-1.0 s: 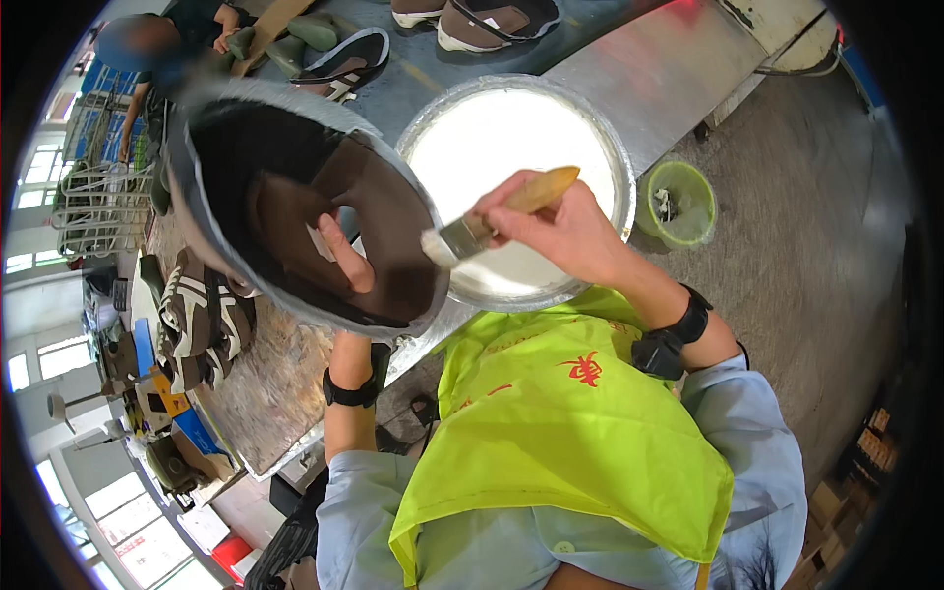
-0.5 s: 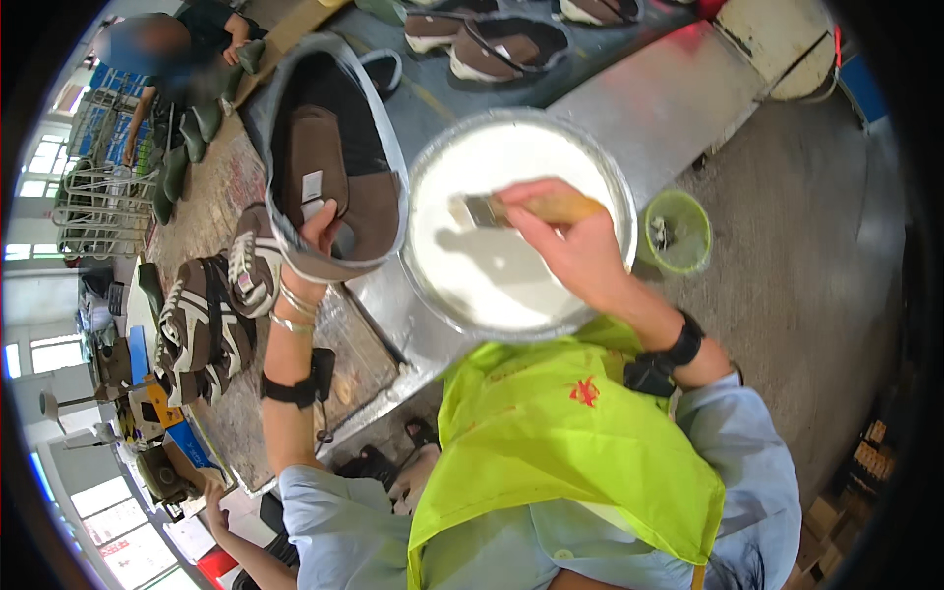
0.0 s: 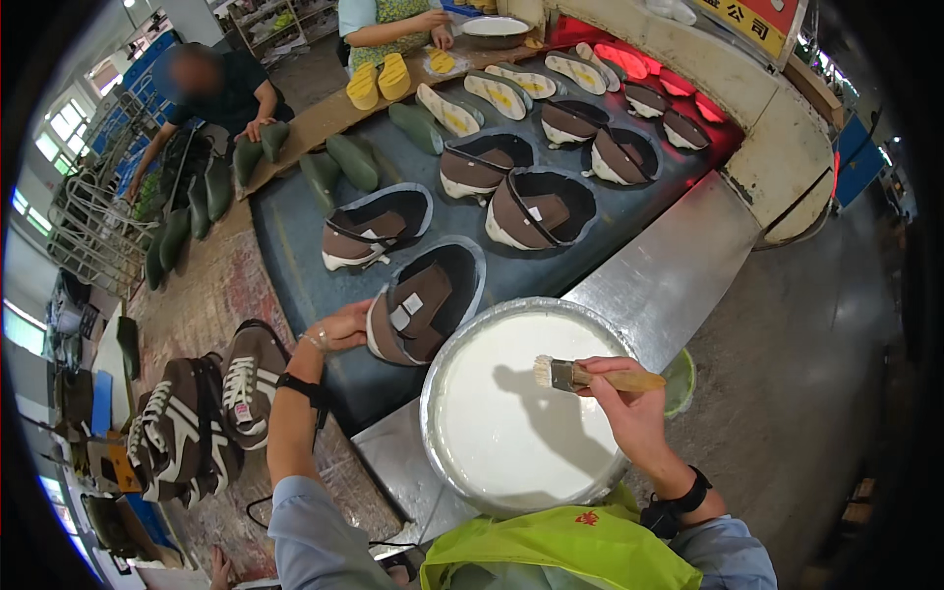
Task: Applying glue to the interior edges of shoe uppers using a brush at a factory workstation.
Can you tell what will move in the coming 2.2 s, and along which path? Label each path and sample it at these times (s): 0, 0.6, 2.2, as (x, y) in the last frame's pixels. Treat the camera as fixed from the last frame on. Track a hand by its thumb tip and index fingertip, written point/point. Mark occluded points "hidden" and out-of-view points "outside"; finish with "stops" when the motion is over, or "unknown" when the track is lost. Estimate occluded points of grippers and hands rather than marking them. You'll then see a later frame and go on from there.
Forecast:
brown shoe upper: (425, 302) (411, 292) (405, 343)
wooden-handled glue brush: (597, 378) (596, 375) (572, 448)
brown shoe upper: (252, 383) (252, 383) (299, 503)
left hand: (383, 312)/(394, 304) (371, 291)/(377, 283) (309, 528)/(284, 512)
right hand: (594, 382)/(588, 368) (593, 378)/(589, 366) (568, 446)/(559, 437)

